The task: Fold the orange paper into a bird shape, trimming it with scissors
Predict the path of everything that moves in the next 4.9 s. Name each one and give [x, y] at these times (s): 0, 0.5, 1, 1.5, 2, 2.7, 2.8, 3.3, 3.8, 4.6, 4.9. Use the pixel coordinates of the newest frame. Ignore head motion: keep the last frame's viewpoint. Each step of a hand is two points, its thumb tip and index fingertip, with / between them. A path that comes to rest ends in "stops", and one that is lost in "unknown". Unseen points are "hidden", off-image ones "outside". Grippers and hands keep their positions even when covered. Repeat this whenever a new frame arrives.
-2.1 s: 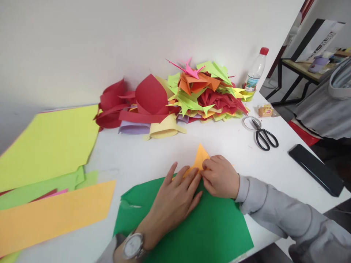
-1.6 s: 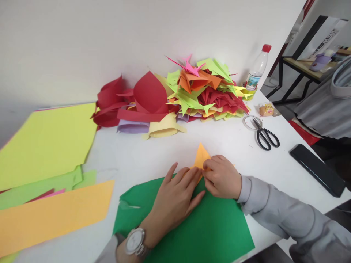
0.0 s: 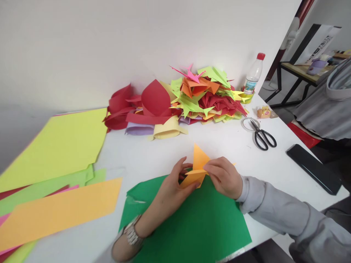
folded orange paper bird: [199, 168] [202, 175] [203, 199] [204, 204] [204, 205] [205, 204] [205, 204] [204, 204] [204, 200] [205, 208] [207, 182]
left hand: [196, 180]/[190, 158] [197, 182]/[200, 180] [192, 187]/[202, 184] [194, 187]/[204, 186] [192, 189]/[200, 186] [187, 193]/[199, 188] [186, 193]/[198, 188] [188, 189]/[194, 190] [186, 187]/[190, 193] [192, 192]/[201, 188] [187, 181]/[189, 176]
right hand: [211, 171]/[201, 168] [202, 181]/[205, 153] [206, 182]/[202, 186] [206, 182]/[205, 188] [204, 184]/[207, 189] [204, 182]/[207, 188] [204, 182]/[206, 187] [205, 182]/[207, 188] [204, 179]/[203, 183] [204, 185]/[202, 188] [205, 178]/[203, 179]

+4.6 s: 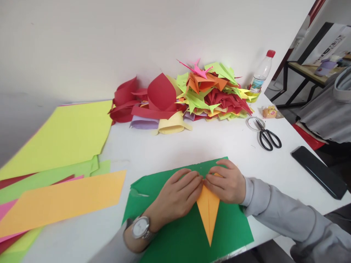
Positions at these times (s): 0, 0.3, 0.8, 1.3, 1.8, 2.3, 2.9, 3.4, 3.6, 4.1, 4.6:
folded orange paper bird: [208, 205] [212, 179] [205, 175] [204, 170] [206, 171] [206, 171] [205, 176] [207, 193] [206, 192] [203, 183] [200, 168]
left hand: [197, 188]/[205, 185] [191, 177]/[194, 172] [205, 180]/[201, 189] [206, 178]/[197, 191] [205, 180]/[196, 189] [202, 177]/[198, 189] [198, 178]/[193, 191] [213, 203]/[214, 211] [212, 200]/[212, 207] [204, 188]/[191, 195] [203, 187]/[203, 181]
right hand: [208, 182]/[206, 185] [210, 175]/[207, 176] [204, 183]/[201, 187] [206, 178]/[202, 181] [205, 178]/[209, 182] [205, 179]/[206, 180] [206, 185]/[206, 183] [207, 216]/[207, 208] [207, 211]/[214, 208] [205, 192]/[213, 194] [208, 173]/[206, 180]

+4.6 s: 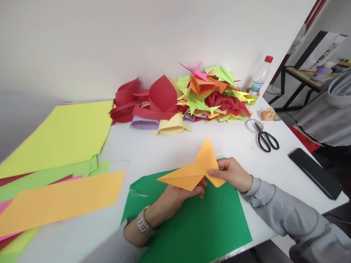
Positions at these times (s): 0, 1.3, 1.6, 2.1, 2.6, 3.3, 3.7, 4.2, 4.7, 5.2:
folded orange paper bird: [200, 168] [196, 165] [194, 163] [193, 166] [197, 167] [198, 162] [196, 162] [202, 166] stops
left hand: [203, 187]/[203, 181] [201, 173]/[195, 178] [205, 178]/[201, 184] [202, 179]/[198, 188] [201, 176]/[197, 188] [202, 174]/[196, 185] [208, 180]/[205, 182] [189, 169]/[192, 160] [193, 174]/[197, 169] [191, 177]/[198, 164]
right hand: [208, 173]/[206, 181] [203, 177]/[217, 183] [203, 177]/[213, 182] [204, 179]/[212, 183] [204, 185]/[207, 189] [207, 168]/[213, 179] [205, 172]/[211, 167] [214, 169]/[212, 164] [213, 174]/[202, 173] [212, 174]/[201, 171]

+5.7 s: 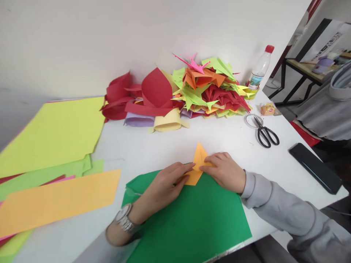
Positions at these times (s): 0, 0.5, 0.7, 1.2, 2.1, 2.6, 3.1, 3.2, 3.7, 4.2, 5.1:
left hand: [186, 174]/[196, 167] [185, 184]/[197, 185] [181, 184]/[198, 184] [179, 180]/[191, 179] [188, 183]/[194, 183] [172, 177]/[179, 183] [166, 173]/[169, 179] [170, 175]/[174, 176] [200, 193]/[194, 177] [199, 192]/[186, 175] [203, 192]/[201, 174]
right hand: [209, 171]/[199, 169] [208, 172]/[198, 170] [208, 174]/[199, 170] [203, 184]/[196, 176] [202, 191]/[195, 174] [203, 194]/[194, 178] [203, 195]/[193, 179] [203, 195]/[193, 179] [202, 198]/[194, 178] [202, 197]/[195, 178] [203, 184]/[202, 172]

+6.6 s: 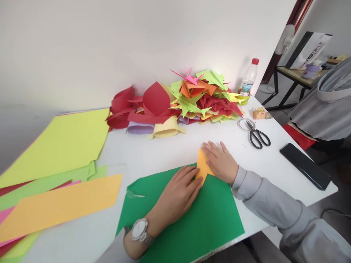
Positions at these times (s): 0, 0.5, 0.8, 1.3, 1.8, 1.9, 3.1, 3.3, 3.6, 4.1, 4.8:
folded orange paper bird: [202, 168] [203, 165] [204, 165] [204, 167] [202, 166] [202, 165] [199, 171] [206, 182] [206, 185] [208, 186] [210, 187]
left hand: [199, 187]/[203, 181] [207, 169]/[204, 153] [206, 170]/[205, 153] [208, 176]/[206, 159] [199, 179]/[203, 177] [198, 177]/[203, 175] [186, 173]/[196, 169] [193, 179]/[204, 177] [195, 179]/[204, 179] [192, 180]/[201, 179] [194, 179]/[200, 180]
right hand: [207, 159]/[202, 147] [205, 163]/[202, 151] [205, 164]/[203, 149] [204, 164]/[203, 149] [202, 179]/[204, 170] [202, 178]/[203, 169] [206, 167]/[204, 156] [207, 170]/[201, 174] [207, 173]/[203, 177] stops

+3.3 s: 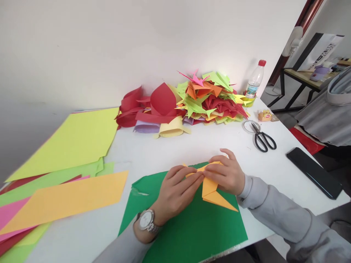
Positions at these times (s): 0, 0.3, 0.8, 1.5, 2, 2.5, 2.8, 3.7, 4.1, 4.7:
folded orange paper bird: [209, 184] [209, 187] [211, 187] [213, 189] [212, 189] [212, 189] [211, 190] [212, 193] stops
left hand: [195, 180]/[207, 178] [198, 180]/[206, 181] [195, 181]/[204, 181] [197, 180]/[203, 182] [198, 179]/[193, 188] [198, 178]/[194, 183] [194, 176]/[199, 173] [186, 171]/[194, 171] [177, 162]/[184, 164] [181, 167]/[189, 166]
right hand: [210, 172]/[204, 175] [210, 175]/[206, 179] [210, 177]/[205, 181] [208, 176]/[205, 180] [207, 176]/[206, 180] [208, 176]/[206, 181] [208, 179]/[205, 183] [208, 181]/[205, 186] [208, 182]/[205, 187] [210, 180]/[205, 184]

